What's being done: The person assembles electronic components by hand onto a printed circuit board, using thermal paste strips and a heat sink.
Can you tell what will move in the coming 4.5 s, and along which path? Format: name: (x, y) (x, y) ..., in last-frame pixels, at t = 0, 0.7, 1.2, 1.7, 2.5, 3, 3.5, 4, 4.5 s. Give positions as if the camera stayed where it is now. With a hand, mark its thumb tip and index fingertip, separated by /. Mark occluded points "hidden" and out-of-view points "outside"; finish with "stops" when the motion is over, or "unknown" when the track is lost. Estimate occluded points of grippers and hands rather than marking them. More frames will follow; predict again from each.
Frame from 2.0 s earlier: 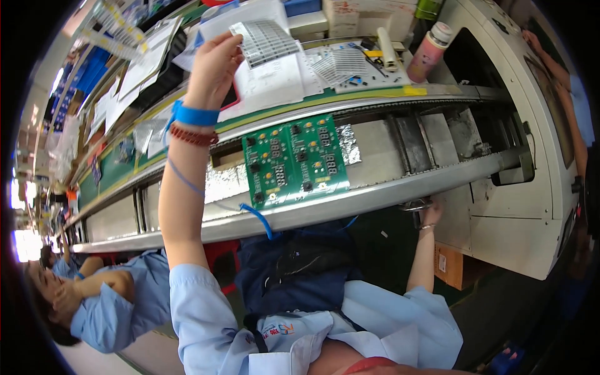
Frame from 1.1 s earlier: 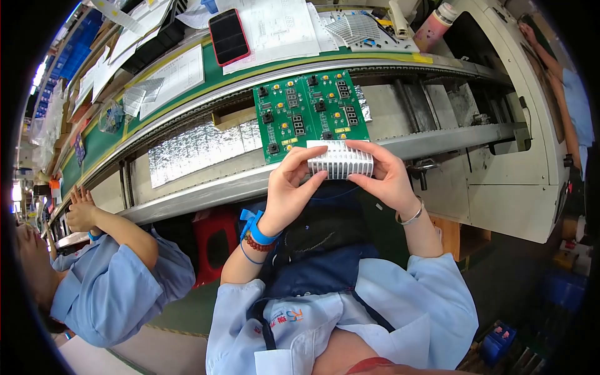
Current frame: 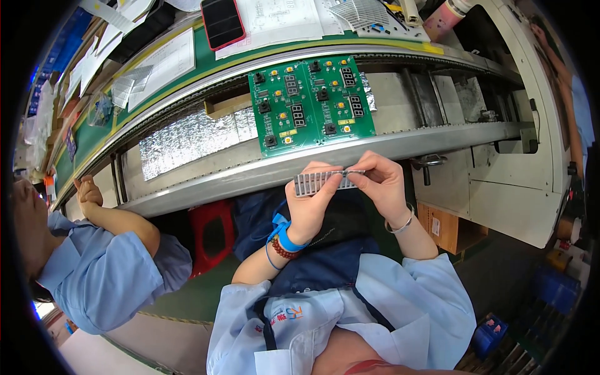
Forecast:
sheet of barcode labels: (325, 182) (323, 177) (322, 179) (319, 178) (316, 186) (307, 200) (303, 201) (256, 192) (250, 184)
left hand: (338, 177)/(338, 170) (337, 173)/(334, 169) (337, 175)/(334, 172) (334, 173)/(328, 172) (330, 182)/(327, 178) (324, 195)/(318, 189) (321, 197)/(315, 191) (271, 182)/(269, 180) (267, 170)/(264, 172)
right hand: (348, 179)/(352, 174) (354, 178)/(354, 169) (355, 177)/(358, 170) (374, 158)/(376, 151) (374, 120)/(372, 105) (323, 129)/(324, 126) (322, 126)/(320, 115) (375, 119)/(373, 111) (384, 115)/(383, 107)

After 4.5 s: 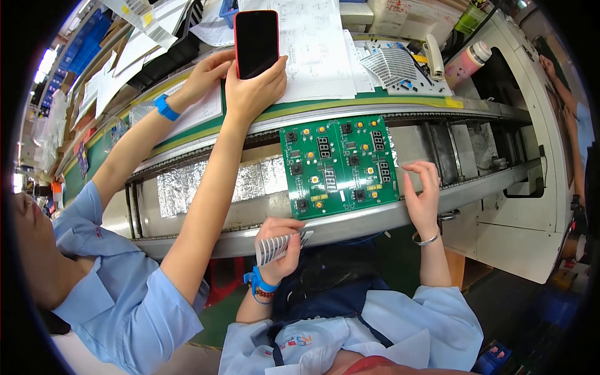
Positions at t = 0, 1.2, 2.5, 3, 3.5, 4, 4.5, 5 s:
sheet of barcode labels: (281, 246) (284, 259) (285, 260) (284, 261) (284, 261) (281, 256) (274, 249) (264, 235)
left hand: (297, 233)/(295, 235) (303, 246)/(298, 246) (306, 250)/(302, 250) (306, 248)/(302, 250) (304, 248)/(301, 249) (300, 244)/(294, 241) (290, 235)/(287, 232) (278, 224)/(275, 220)
right hand: (407, 177)/(407, 170) (407, 180)/(405, 175) (407, 182)/(406, 177) (406, 181)/(406, 176) (406, 181)/(405, 177) (403, 181)/(403, 173) (400, 180)/(403, 165) (395, 182)/(396, 160)

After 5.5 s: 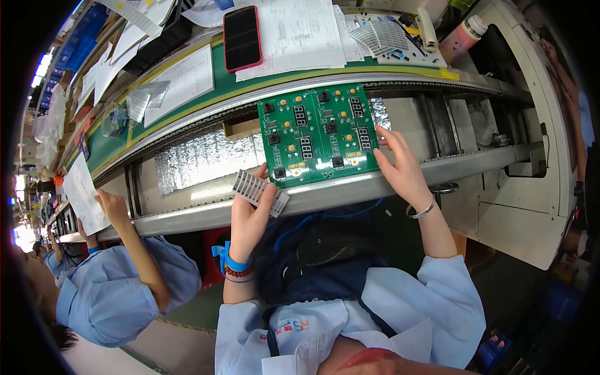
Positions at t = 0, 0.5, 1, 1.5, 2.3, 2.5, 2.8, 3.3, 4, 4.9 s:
sheet of barcode labels: (260, 192) (230, 201) (229, 203) (233, 202) (234, 205) (244, 198) (242, 199) (243, 201) (230, 203) (234, 211)
green printed circuit board: (319, 133) (320, 134) (320, 134) (320, 134) (320, 134) (320, 134) (320, 134) (320, 134) (320, 134) (298, 138)
metal hand crank wheel: (444, 188) (444, 188) (451, 199) (448, 199) (446, 191) (454, 193) (449, 189) (449, 191) (433, 190) hidden
left hand: (271, 188)/(262, 166) (241, 189)/(243, 182) (237, 188)/(236, 188) (243, 187)/(241, 186) (249, 189)/(247, 187) (254, 186)/(250, 185) (253, 185)/(251, 183) (255, 185)/(252, 183) (241, 190)/(240, 188) (245, 196)/(242, 195)
right hand: (378, 152)/(379, 128) (465, 167)/(477, 154) (436, 202)/(442, 192) (425, 200)/(427, 201) (435, 198)/(426, 195) (445, 187)/(437, 185) (443, 177)/(437, 176) (450, 181)/(446, 179) (406, 127)/(402, 122) (361, 132)/(363, 131)

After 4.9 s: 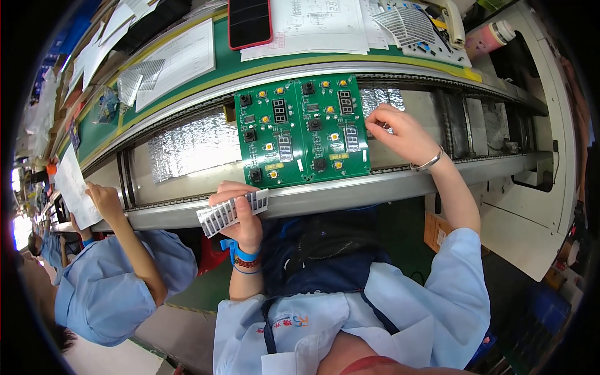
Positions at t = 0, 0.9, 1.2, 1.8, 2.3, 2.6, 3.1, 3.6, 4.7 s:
sheet of barcode labels: (232, 212) (244, 213) (241, 213) (244, 213) (244, 212) (241, 212) (237, 214) (231, 213) (223, 211)
green printed circuit board: (303, 129) (325, 128) stops
left hand: (243, 197)/(240, 194) (253, 197)/(251, 195) (252, 197)/(250, 195) (254, 197)/(251, 195) (254, 197)/(251, 195) (251, 196)/(248, 194) (245, 198)/(241, 195) (240, 199)/(237, 196) (227, 199)/(227, 197)
right hand: (372, 127)/(374, 126) (379, 119)/(379, 123) (385, 113)/(385, 114) (388, 111)/(389, 108) (394, 114)/(392, 118) (391, 112)/(390, 124) (393, 112)/(393, 110) (386, 117)/(386, 113) (385, 102)/(387, 98)

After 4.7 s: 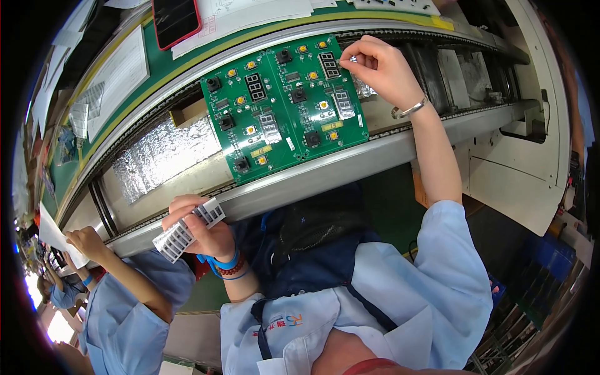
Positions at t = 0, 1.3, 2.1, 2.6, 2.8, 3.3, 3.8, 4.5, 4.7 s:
sheet of barcode labels: (188, 229) (180, 226) (226, 197) (221, 206) (219, 208) (226, 206) (230, 204) (235, 201) (238, 198)
green printed circuit board: (285, 106) (285, 106) (286, 100) (292, 101) (296, 100) (303, 97) (306, 94) (311, 91) (313, 90)
left hand: (188, 215)/(189, 211) (177, 216)/(178, 209) (241, 193)/(230, 171) (238, 197)/(225, 170) (237, 199)/(222, 171) (243, 197)/(227, 168) unknown
right hand: (346, 65)/(348, 61) (340, 56)/(342, 53) (367, 130)/(365, 111) (377, 124)/(376, 107) (383, 122)/(382, 103) (392, 118)/(388, 100) unknown

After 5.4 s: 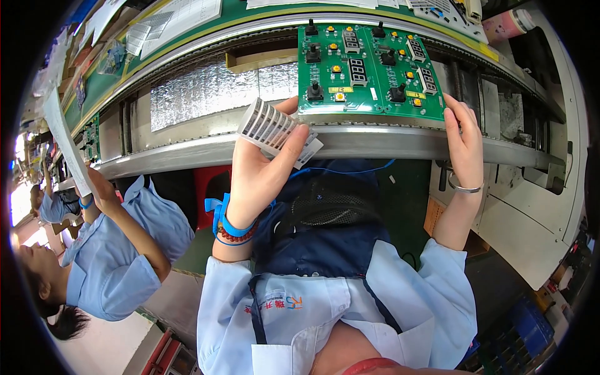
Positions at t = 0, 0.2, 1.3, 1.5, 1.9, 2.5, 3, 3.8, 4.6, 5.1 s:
sheet of barcode labels: (279, 132) (280, 132) (274, 126) (278, 127) (278, 126) (297, 134) (273, 130) (250, 125) (287, 134) (303, 145)
left hand: (306, 132)/(295, 100) (306, 132)/(298, 103) (304, 126)/(297, 96) (308, 126)/(301, 98) (308, 126)/(302, 98) (317, 137)/(307, 116) (296, 122)/(296, 113) (266, 112)/(268, 106) (303, 131)/(300, 123) (288, 143)/(286, 137)
right hand: (447, 111)/(445, 96) (447, 111)/(445, 96) (452, 104)/(447, 91) (453, 105)/(449, 92) (453, 106)/(449, 93) (438, 117)/(436, 104) (426, 107)/(431, 82) (438, 72)/(436, 55) (329, 138)/(332, 121) (318, 151)/(328, 144)

